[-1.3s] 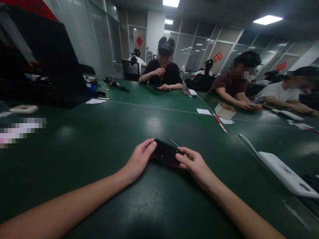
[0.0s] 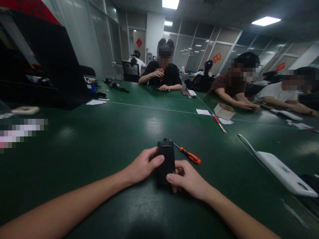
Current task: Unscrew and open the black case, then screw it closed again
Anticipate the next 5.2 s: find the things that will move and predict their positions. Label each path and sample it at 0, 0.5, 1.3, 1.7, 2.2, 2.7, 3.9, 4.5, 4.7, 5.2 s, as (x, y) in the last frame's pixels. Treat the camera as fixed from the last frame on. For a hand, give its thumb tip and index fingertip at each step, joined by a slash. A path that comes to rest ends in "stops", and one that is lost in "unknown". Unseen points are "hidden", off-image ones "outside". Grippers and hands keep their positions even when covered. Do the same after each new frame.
black case body with green circuit board: (165, 163) (170, 153) (168, 157) (159, 168) (159, 169) (159, 171) (167, 152) (154, 138) (152, 136) (148, 134)
flat black case cover: (166, 163) (170, 153) (168, 156) (160, 168) (160, 168) (159, 170) (167, 151) (155, 137) (153, 136) (151, 134)
orange and black screwdriver: (186, 153) (186, 153) (186, 153) (186, 153) (186, 153) (186, 153) (186, 153) (181, 151) (182, 152) (178, 154)
left hand: (166, 158)/(172, 155) (173, 170)/(171, 174) (169, 156)/(169, 163) (167, 154)/(165, 157) (165, 155)/(167, 148) (159, 143)/(167, 148) (169, 159)/(174, 156) (157, 140)/(157, 146) (155, 139)/(154, 140) (154, 139)/(150, 137)
right hand: (163, 178)/(167, 179) (168, 165)/(172, 176) (164, 169)/(168, 176) (159, 179)/(170, 183) (159, 181)/(170, 183) (160, 179)/(172, 185) (170, 157)/(169, 171) (181, 153)/(180, 152) (180, 154)/(179, 149) (177, 157)/(173, 151)

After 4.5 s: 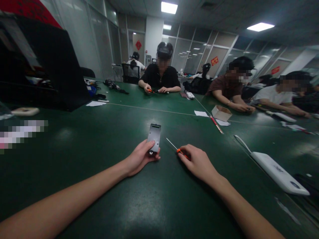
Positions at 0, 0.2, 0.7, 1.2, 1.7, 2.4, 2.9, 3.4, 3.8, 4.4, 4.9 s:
black case body with green circuit board: (154, 139) (152, 137) (148, 135) (150, 135) (151, 135) (152, 136) (151, 135) (153, 136) (154, 137) (155, 139) (155, 139)
flat black case cover: (155, 138) (153, 137) (151, 135) (156, 136) (154, 135) (156, 136) (154, 136) (157, 137) (160, 139) (160, 141) (160, 143)
orange and black screwdriver: (179, 151) (181, 152) (177, 155) (174, 156) (174, 155) (174, 157) (174, 157) (173, 159) (172, 161) (172, 153) (177, 160)
left hand: (156, 141)/(157, 146) (155, 140)/(154, 141) (154, 140)/(149, 138) (156, 143)/(149, 138) (155, 142)/(149, 138) (156, 142)/(151, 139) (155, 141)/(152, 139) (157, 143)/(152, 141) (157, 145)/(152, 141) (158, 145)/(155, 139) (157, 147)/(156, 135)
right hand: (180, 154)/(179, 153) (179, 155)/(178, 150) (176, 157)/(172, 152) (175, 155)/(171, 155) (173, 156)/(171, 151) (174, 154)/(171, 151) (175, 156)/(171, 154) (171, 158)/(164, 154) (170, 162)/(164, 156) (175, 156)/(167, 148) (171, 160)/(166, 152)

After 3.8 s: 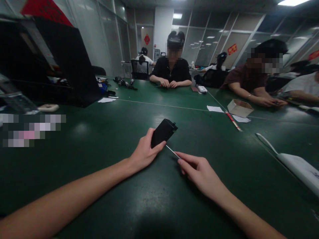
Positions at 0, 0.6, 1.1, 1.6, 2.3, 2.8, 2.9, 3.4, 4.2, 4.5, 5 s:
black case body with green circuit board: (162, 133) (163, 136) (163, 136) (166, 137) (164, 135) (167, 135) (167, 135) (164, 133) (160, 129) (161, 136) (168, 153)
flat black case cover: (168, 135) (168, 138) (168, 140) (171, 141) hidden hidden hidden hidden (161, 127) (163, 134) (169, 152)
orange and black screwdriver: (181, 159) (182, 151) (187, 159) (184, 153) (185, 157) (187, 154) (189, 154) (180, 151) (167, 141) (176, 143) (187, 153)
left hand: (165, 142)/(160, 138) (166, 142)/(164, 136) (166, 144)/(165, 132) (167, 147)/(166, 134) (165, 144)/(163, 131) (168, 144)/(165, 131) (168, 144)/(165, 131) (165, 140)/(163, 129) (157, 128)/(164, 131) (166, 139)/(163, 129) (171, 158)/(172, 148)
right hand: (179, 160)/(172, 154) (185, 155)/(176, 146) (180, 158)/(175, 150) (186, 160)/(178, 149) (181, 157)/(179, 145) (182, 153)/(181, 153) (183, 153)/(182, 152) (177, 154)/(178, 152) (155, 140)/(164, 144) (165, 144)/(172, 147) (179, 153)/(182, 155)

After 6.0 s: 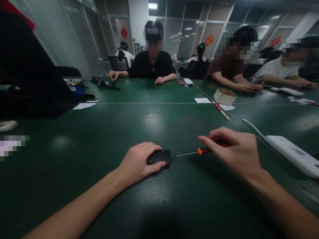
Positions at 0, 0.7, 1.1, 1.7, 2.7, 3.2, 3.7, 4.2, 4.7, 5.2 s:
black case body with green circuit board: (159, 160) (159, 160) (158, 160) (161, 165) (162, 166) (163, 167) (169, 165) (160, 161) (182, 151) (179, 153)
flat black case cover: (159, 157) (159, 157) (158, 157) (161, 163) (162, 163) (162, 164) (161, 162) (145, 138) (150, 145) (156, 149)
orange and black screwdriver: (202, 151) (201, 152) (187, 157) (178, 156) (175, 156) (186, 146) (166, 141) stops
left hand: (163, 163)/(162, 152) (163, 163)/(162, 152) (163, 162)/(162, 151) (165, 170)/(167, 154) (168, 173)/(171, 155) (168, 172)/(170, 155) (168, 172)/(169, 154) (142, 132)/(152, 137) (148, 139)/(157, 137) (153, 144)/(165, 142)
right hand: (199, 138)/(207, 142) (201, 136)/(208, 142) (185, 142)/(188, 152) (179, 159)/(176, 153) (176, 158)/(169, 153) (187, 149)/(185, 147) (173, 178)/(169, 152) (171, 172)/(168, 153) (187, 135)/(182, 132) (184, 144)/(171, 143)

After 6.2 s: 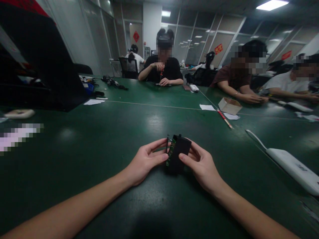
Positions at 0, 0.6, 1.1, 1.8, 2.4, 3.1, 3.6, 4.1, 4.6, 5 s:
black case body with green circuit board: (178, 155) (177, 157) (175, 160) (179, 156) (172, 157) (164, 161) (166, 162) (170, 152) (172, 151) (169, 159)
flat black case cover: (167, 151) (170, 156) (174, 159) (178, 159) (172, 156) (164, 159) (167, 160) (172, 152) (174, 151) (171, 160)
left hand: (169, 155)/(169, 138) (172, 160)/(171, 145) (176, 170)/(179, 144) (170, 157)/(173, 148) (160, 146)/(166, 145) (168, 155)/(164, 146) (168, 157)/(167, 147) (176, 165)/(178, 157) (178, 168)/(178, 158) (182, 191)/(185, 175)
right hand: (179, 154)/(179, 138) (177, 158)/(178, 139) (179, 161)/(174, 141) (192, 142)/(183, 143) (180, 150)/(175, 147) (174, 157)/(168, 152) (172, 167)/(168, 166) (172, 163)/(167, 163) (173, 166)/(163, 159) (169, 177)/(163, 162)

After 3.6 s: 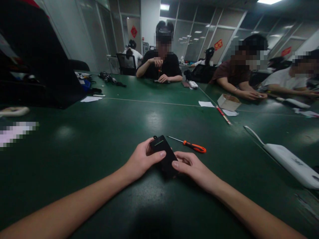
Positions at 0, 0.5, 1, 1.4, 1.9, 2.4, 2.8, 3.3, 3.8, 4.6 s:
black case body with green circuit board: (165, 158) (169, 148) (170, 147) (168, 155) (158, 139) (146, 129) (147, 129) (150, 131) (151, 132) (153, 134)
flat black case cover: (166, 156) (170, 148) (173, 147) (170, 156) (159, 139) (147, 129) (150, 130) (154, 132) (158, 134) (159, 135)
orange and black screwdriver: (189, 145) (189, 145) (189, 145) (189, 145) (189, 145) (185, 146) (182, 152) (178, 155) (181, 157) (181, 158)
left hand: (167, 153)/(166, 144) (175, 160)/(176, 153) (176, 164)/(176, 154) (181, 186)/(184, 171) (166, 158)/(168, 146) (155, 140)/(155, 135) (157, 140)/(154, 142) (158, 142)/(153, 142) (158, 144)/(153, 142) (159, 145)/(154, 143)
right hand: (171, 163)/(166, 162) (171, 159)/(166, 159) (172, 161)/(162, 155) (168, 172)/(161, 158) (174, 159)/(169, 156) (185, 149)/(181, 144) (182, 155)/(177, 147) (175, 153)/(170, 155) (177, 157)/(170, 156) (178, 155)/(171, 154)

